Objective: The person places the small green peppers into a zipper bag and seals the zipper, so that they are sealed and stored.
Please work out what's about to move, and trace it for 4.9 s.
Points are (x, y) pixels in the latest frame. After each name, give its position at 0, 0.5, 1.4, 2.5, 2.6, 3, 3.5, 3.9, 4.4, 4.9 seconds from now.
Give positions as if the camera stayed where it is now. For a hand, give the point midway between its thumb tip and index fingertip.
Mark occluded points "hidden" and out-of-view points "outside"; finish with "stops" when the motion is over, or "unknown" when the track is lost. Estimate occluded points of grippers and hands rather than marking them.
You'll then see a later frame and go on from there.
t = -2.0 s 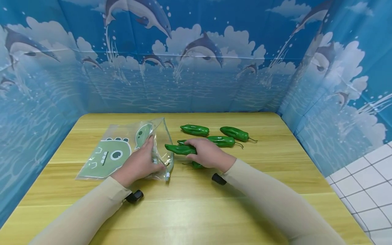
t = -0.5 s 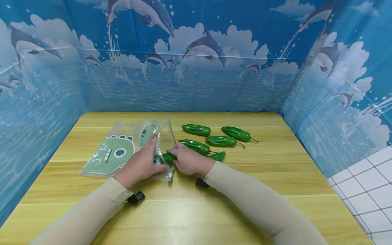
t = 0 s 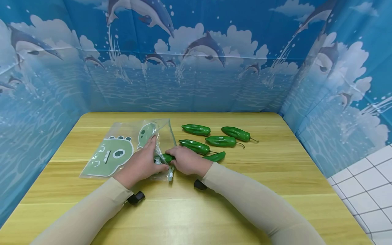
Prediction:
right hand: (173, 157) (176, 156) (175, 157) (173, 159) (173, 159) (178, 154) (193, 148) (205, 153) (211, 158) (211, 160)

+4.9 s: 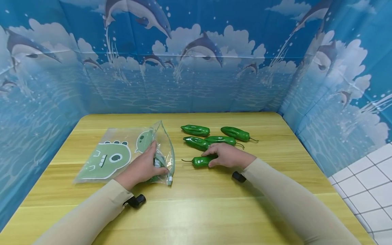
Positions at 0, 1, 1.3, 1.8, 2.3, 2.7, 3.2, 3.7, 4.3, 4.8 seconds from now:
small green pepper: (205, 161) (207, 165) (208, 165) (208, 163) (206, 163) (206, 163) (203, 159) (200, 151) (185, 149) (178, 148)
right hand: (210, 161) (211, 162) (211, 161) (211, 161) (211, 161) (209, 162) (207, 157) (204, 151) (191, 151) (186, 150)

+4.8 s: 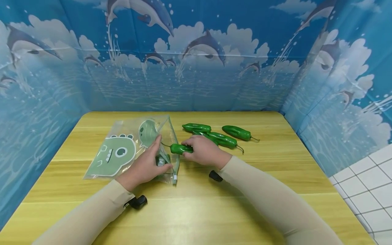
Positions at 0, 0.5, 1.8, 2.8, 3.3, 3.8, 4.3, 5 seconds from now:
small green pepper: (159, 161) (157, 159) (141, 156) (140, 156) stops
small green pepper: (184, 149) (184, 149) (171, 155) (171, 155) (169, 153) (167, 151) (165, 149) (163, 150)
right hand: (188, 149) (188, 149) (180, 155) (183, 155) (183, 155) (180, 150) (179, 148) (174, 149)

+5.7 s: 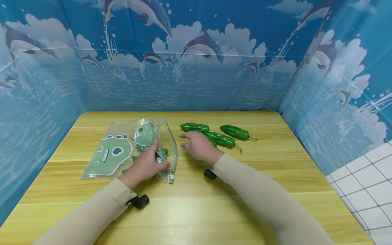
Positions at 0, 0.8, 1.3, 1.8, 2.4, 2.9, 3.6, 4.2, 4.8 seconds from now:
small green pepper: (209, 140) (202, 138) (202, 139) (202, 139) (201, 142) (200, 143) (200, 143) (200, 143) (189, 146)
right hand: (186, 141) (207, 137) (210, 139) (211, 140) stops

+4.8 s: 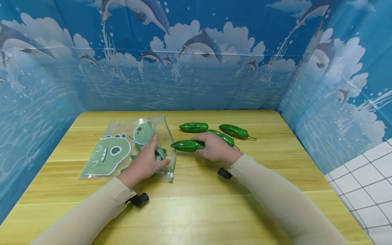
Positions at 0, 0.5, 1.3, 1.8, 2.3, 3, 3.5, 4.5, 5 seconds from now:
small green pepper: (161, 150) (161, 150) (163, 145) (162, 144) stops
small green pepper: (188, 146) (178, 153) (168, 153) (167, 152) (166, 151) (165, 151) (163, 152) (160, 152) (160, 152)
right hand: (199, 145) (188, 152) (179, 152) (178, 151) (176, 151) (177, 149) (174, 149) stops

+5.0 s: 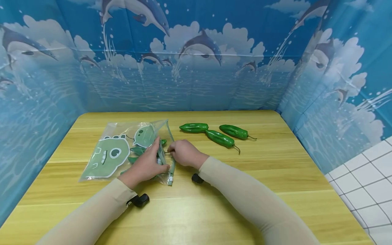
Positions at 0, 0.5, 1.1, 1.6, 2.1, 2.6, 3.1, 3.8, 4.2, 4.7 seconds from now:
small green pepper: (160, 153) (152, 152) (141, 151) stops
right hand: (175, 153) (185, 140) (213, 129) (223, 132) (225, 137) stops

